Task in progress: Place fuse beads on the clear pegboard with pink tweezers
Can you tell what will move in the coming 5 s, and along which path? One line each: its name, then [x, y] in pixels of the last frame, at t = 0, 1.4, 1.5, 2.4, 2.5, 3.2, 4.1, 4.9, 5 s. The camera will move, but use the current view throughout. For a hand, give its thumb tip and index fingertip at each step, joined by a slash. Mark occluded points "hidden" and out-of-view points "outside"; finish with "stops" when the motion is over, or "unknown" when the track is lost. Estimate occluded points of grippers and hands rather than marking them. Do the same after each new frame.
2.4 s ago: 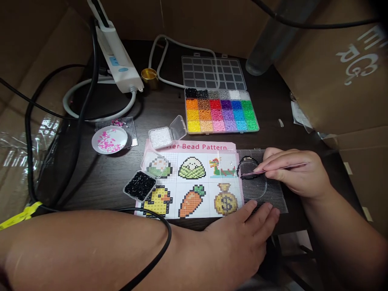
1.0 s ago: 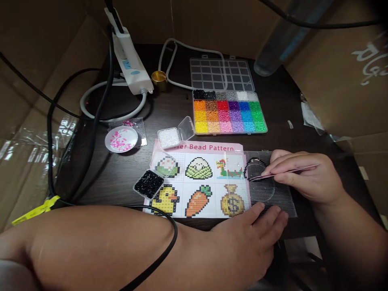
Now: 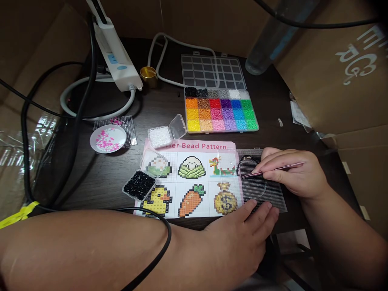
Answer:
pink tweezers: [273, 170] [275, 170] [275, 171] [295, 143] [300, 139] [309, 130] [328, 122] [306, 101] [307, 102]
left hand: [259, 253]/[265, 237] [260, 254]/[266, 238] [259, 254]/[266, 237] [251, 250]/[260, 235] [250, 249]/[260, 235] [263, 266]/[273, 235] outside/[313, 260] outside/[289, 272] [321, 279]/[279, 262]
right hand: [261, 175]/[259, 173] [261, 176]/[260, 174] [261, 175]/[260, 174] [293, 143]/[287, 142] [302, 135]/[294, 136] [311, 125]/[303, 128] [334, 104]/[314, 117] [312, 84]/[286, 100] [311, 84]/[285, 100]

